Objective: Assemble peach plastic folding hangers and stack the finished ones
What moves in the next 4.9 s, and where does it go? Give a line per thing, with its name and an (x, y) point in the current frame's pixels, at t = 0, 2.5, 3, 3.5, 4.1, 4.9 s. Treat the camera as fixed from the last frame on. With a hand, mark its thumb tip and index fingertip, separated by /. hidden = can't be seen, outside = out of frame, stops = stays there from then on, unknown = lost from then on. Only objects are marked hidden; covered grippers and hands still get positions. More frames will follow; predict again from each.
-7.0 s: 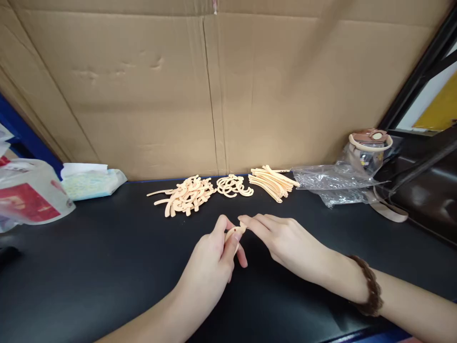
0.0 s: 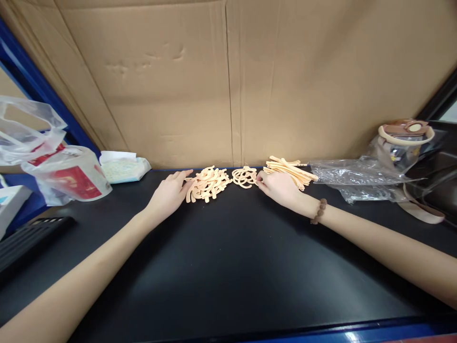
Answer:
peach C-shaped hanger hook: (259, 182) (251, 236) stops
pair of peach curved hanger connectors: hidden (253, 212) (252, 213) (252, 215) (257, 227) (250, 226)
left hand: (191, 181)/(191, 172) (239, 209)/(241, 207) (240, 210)/(242, 208) (239, 213)/(242, 211) (246, 224)/(248, 226) (243, 226)/(246, 229)

